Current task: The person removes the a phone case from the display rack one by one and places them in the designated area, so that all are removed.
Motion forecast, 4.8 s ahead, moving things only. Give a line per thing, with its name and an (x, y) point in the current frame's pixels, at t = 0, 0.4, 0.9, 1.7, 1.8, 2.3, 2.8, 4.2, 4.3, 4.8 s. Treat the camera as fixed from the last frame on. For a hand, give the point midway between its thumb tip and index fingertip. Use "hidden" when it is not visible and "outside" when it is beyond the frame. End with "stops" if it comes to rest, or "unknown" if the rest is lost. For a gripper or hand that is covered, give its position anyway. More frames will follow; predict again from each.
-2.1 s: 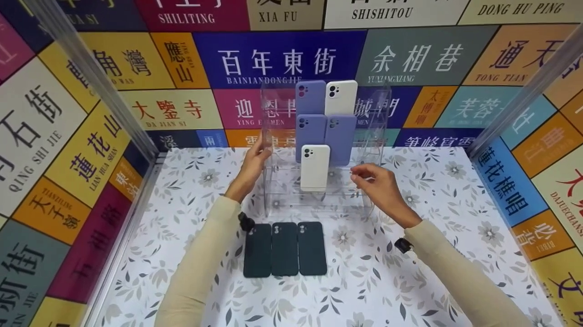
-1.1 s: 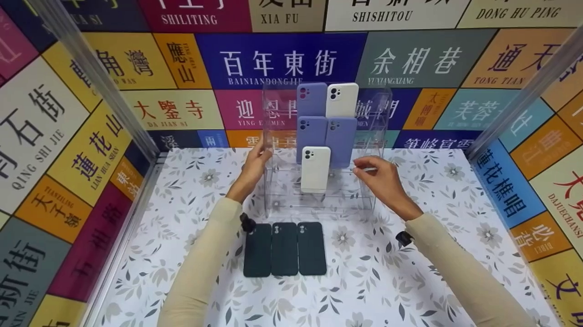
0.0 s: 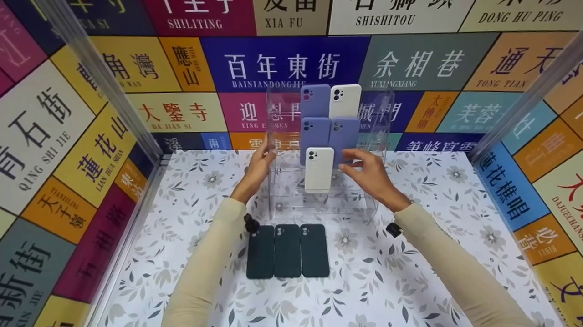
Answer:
white phone case: (319, 170) (319, 170) (319, 169) (319, 170) (319, 171) (330, 166) (337, 177) (355, 219) (356, 222) (355, 230)
right hand: (346, 156) (340, 152) (340, 153) (336, 155) (336, 158) (349, 155) (355, 167) (374, 205) (375, 207) (373, 212)

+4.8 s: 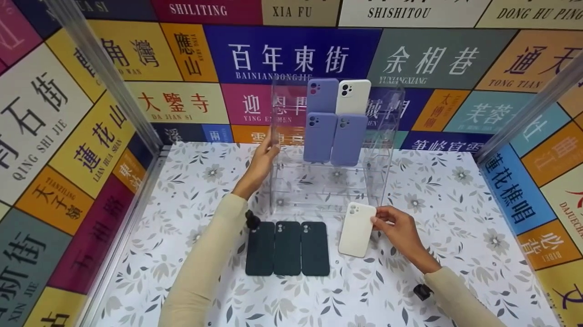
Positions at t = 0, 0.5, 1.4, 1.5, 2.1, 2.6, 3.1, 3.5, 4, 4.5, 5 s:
white phone case: (357, 230) (351, 237) (346, 247) (346, 246) (343, 250) stops
right hand: (377, 212) (368, 215) (359, 222) (359, 222) (358, 224) (367, 211) (378, 195) (381, 182) (376, 163) (373, 142) (375, 125)

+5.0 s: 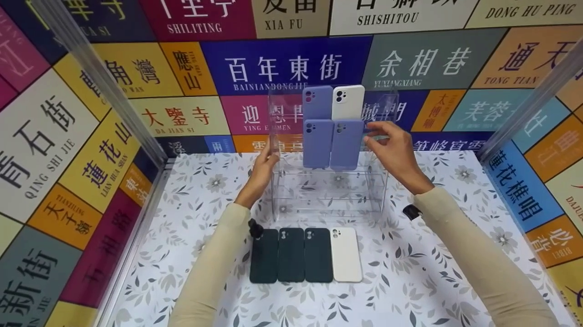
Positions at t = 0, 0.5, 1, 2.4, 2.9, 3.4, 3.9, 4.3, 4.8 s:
purple phone case: (346, 145) (346, 145) (351, 145) (362, 178) (363, 188) (369, 193) (374, 200) (377, 207) (377, 215)
right hand: (371, 129) (367, 126) (369, 129) (381, 165) (382, 174) (388, 179) (394, 186) (396, 192) (395, 198)

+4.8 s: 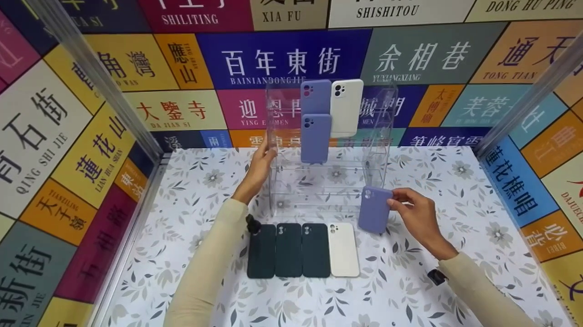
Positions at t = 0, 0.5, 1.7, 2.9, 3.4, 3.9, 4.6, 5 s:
purple phone case: (374, 210) (377, 219) (372, 240) (370, 250) stops
right hand: (393, 193) (395, 198) (387, 213) (383, 224) (387, 218) (387, 208) (384, 196) (373, 184)

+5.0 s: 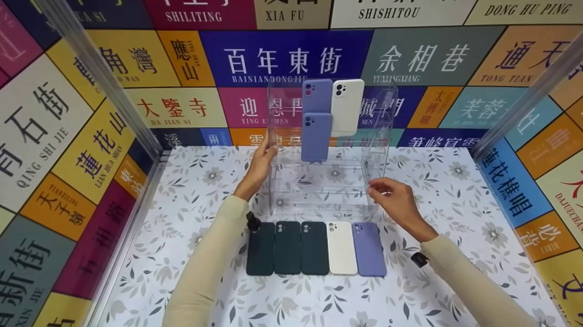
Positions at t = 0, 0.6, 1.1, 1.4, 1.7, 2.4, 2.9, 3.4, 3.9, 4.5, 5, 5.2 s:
purple phone case: (316, 137) (316, 137) (316, 137) (316, 137) (316, 137) (316, 139) (326, 134) (345, 143) (351, 155) (354, 168) (361, 178) (365, 183)
right hand: (373, 183) (357, 161) (348, 142) (344, 134) (339, 127) (333, 128) (344, 127) (364, 136) (371, 147) (373, 159) (380, 170) (382, 174)

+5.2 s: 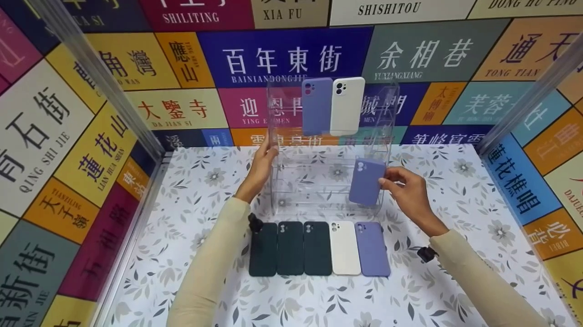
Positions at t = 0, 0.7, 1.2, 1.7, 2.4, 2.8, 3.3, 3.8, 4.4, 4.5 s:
purple phone case: (367, 183) (375, 197) (386, 210) (397, 218) (401, 229) (403, 234) (402, 241) (400, 249) stops
right hand: (385, 173) (393, 186) (406, 199) (416, 208) (421, 215) (421, 218) (418, 223) (413, 230) stops

